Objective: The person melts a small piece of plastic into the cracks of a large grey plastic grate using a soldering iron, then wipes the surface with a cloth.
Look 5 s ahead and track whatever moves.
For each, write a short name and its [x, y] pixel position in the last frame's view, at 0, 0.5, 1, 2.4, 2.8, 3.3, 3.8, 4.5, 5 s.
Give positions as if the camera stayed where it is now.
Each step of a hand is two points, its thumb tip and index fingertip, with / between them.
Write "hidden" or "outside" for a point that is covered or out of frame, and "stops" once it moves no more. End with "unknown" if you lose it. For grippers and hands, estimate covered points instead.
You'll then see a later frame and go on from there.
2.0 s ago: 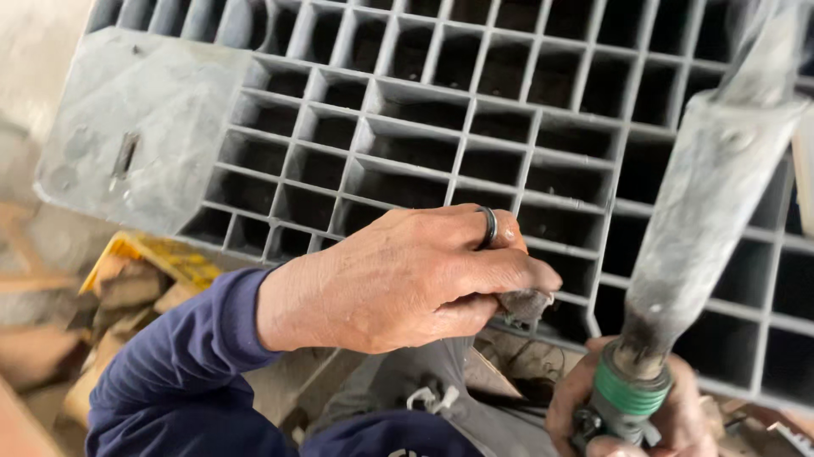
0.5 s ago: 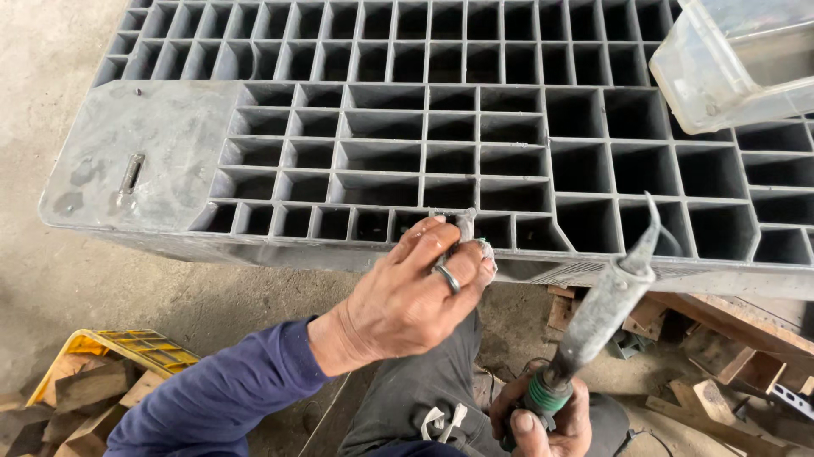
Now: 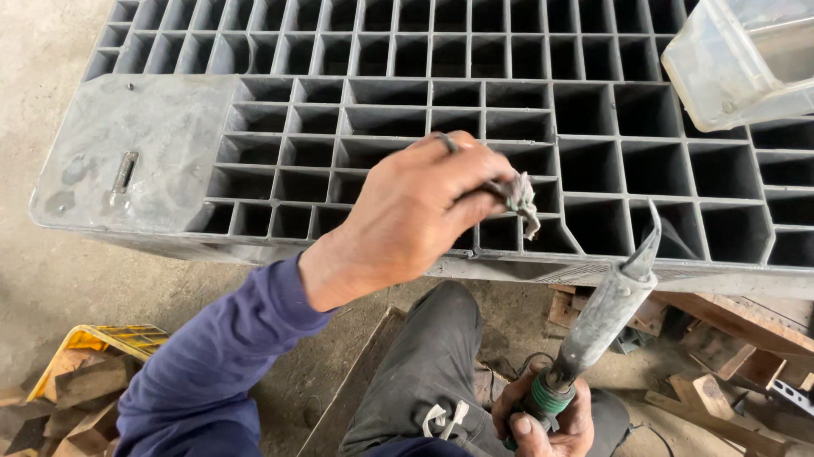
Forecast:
soldering iron with green collar: [581, 343] [560, 353] [480, 364] [459, 347] [453, 341] stops
small crumpled grey cloth: [519, 199] [498, 201] [477, 200] stops
left hand: [503, 212]/[508, 186] [494, 220]/[512, 188] [436, 266]/[438, 252] [435, 250]/[430, 261] [442, 262]/[428, 250] [448, 274]/[424, 258] [443, 279]/[416, 258] [441, 286]/[413, 263] [441, 286]/[417, 260]
right hand: [521, 415]/[544, 369] [514, 413]/[533, 371] [474, 422]/[498, 389] [451, 398]/[485, 374] [443, 394]/[474, 364] [439, 386]/[464, 355] [442, 383]/[467, 358] [440, 384]/[462, 360] [440, 388]/[462, 365]

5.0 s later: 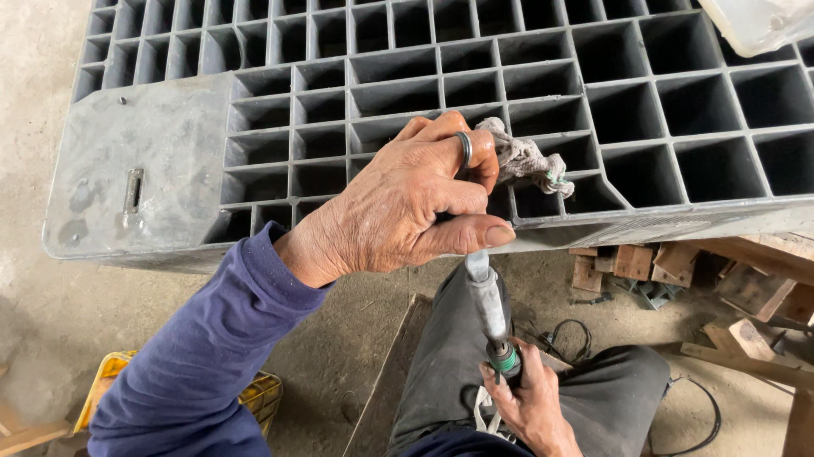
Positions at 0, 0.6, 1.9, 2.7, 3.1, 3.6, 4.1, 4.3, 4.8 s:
left hand: [503, 260]/[463, 238] [504, 264]/[462, 242] [512, 275]/[460, 248] [510, 277]/[460, 247] [510, 277]/[462, 251] [511, 279]/[461, 249] [503, 270]/[461, 245] stops

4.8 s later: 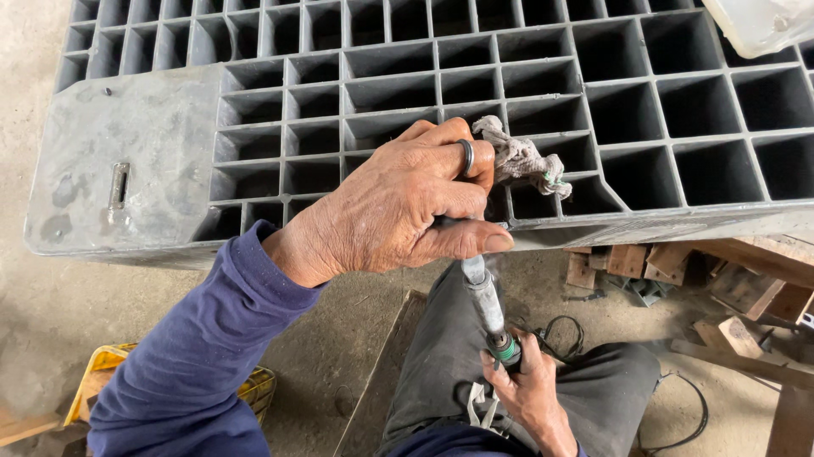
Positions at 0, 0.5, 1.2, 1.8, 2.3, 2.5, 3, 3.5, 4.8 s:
soldering iron with green collar: [491, 316] [498, 303] [503, 301] [502, 301] [503, 301] [503, 301] [504, 302] [540, 319] [565, 301]
left hand: [502, 267]/[458, 240] [503, 265]/[455, 239] [503, 268]/[453, 241] [503, 266]/[450, 241] [502, 269]/[453, 242] [502, 269]/[453, 243] [503, 269]/[449, 244] [497, 258]/[457, 231] [491, 247]/[461, 226]
right hand: [486, 353]/[504, 331] [496, 341]/[515, 313] [503, 336]/[516, 314] [503, 335]/[520, 310] [503, 333]/[518, 307] [503, 334]/[517, 311] [506, 334]/[517, 311] [552, 362]/[578, 331] [585, 344]/[613, 293]

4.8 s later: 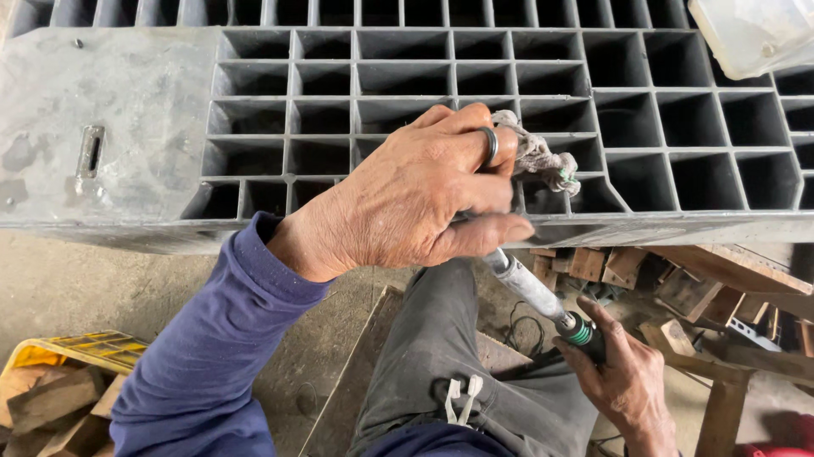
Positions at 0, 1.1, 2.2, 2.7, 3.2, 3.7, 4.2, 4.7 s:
right hand: [562, 344]/[589, 296] [576, 339]/[604, 296] [577, 343]/[604, 303] [577, 342]/[605, 302] [576, 336]/[609, 299] [574, 336]/[605, 297] stops

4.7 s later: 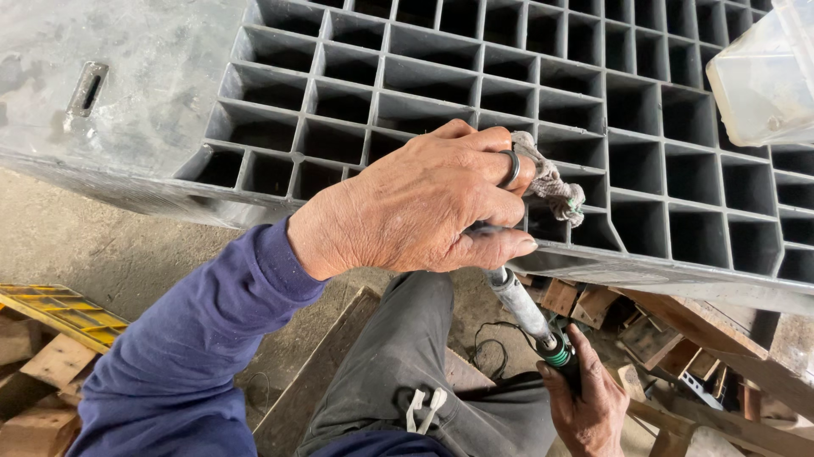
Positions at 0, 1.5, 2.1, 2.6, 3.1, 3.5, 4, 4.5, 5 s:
soldering iron with green collar: [530, 319] [534, 330] [531, 321] [529, 321] [513, 349] [492, 338] [487, 337] [480, 333] [464, 328]
left hand: [526, 264]/[490, 242] [519, 261]/[480, 236] [523, 260]/[478, 237] [526, 263]/[484, 235] [501, 207]/[502, 184] [405, 240]/[394, 202] [394, 230]/[389, 192] [406, 341]/[400, 309] [464, 406]/[490, 380]
right hand: [546, 363]/[578, 327] [551, 377]/[583, 345] [545, 366]/[577, 328] [542, 367]/[573, 329] [519, 414]/[523, 375] [485, 403]/[513, 369] [477, 404]/[508, 367] [471, 403]/[504, 369] [453, 401]/[484, 380]

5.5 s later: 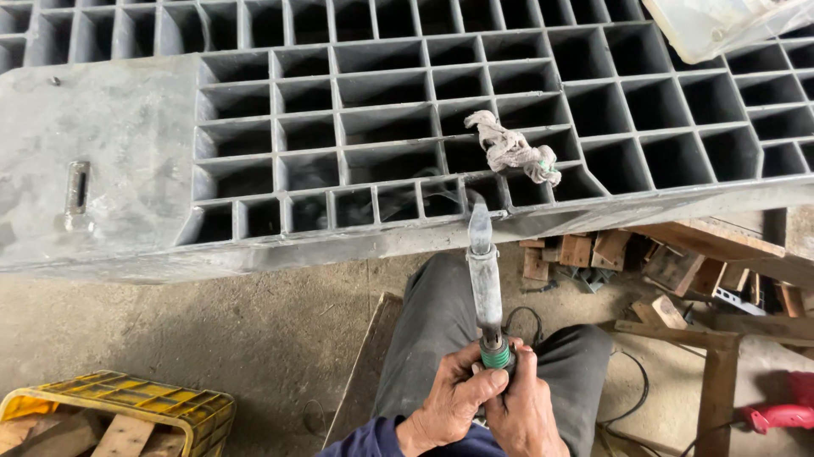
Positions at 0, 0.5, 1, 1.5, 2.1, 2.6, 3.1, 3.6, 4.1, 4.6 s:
soldering iron with green collar: [488, 307] [481, 313] [480, 312] [504, 316] [516, 312] [525, 315] [537, 315] [504, 318] [515, 314] [499, 317]
left hand: [500, 380]/[516, 351] [499, 381]/[513, 355] [498, 379]/[512, 354] [515, 383]/[530, 359] [540, 385]/[549, 363] [548, 382]/[559, 357] [555, 385]/[568, 359] [525, 388]/[536, 363] stops
right hand: [487, 375]/[516, 346] [482, 381]/[504, 345] [487, 376]/[511, 340] [493, 378]/[521, 352] [516, 386]/[533, 353] [531, 385]/[549, 348] [538, 383]/[557, 349] [506, 385]/[523, 349] [509, 381]/[532, 352] [504, 384]/[515, 350]

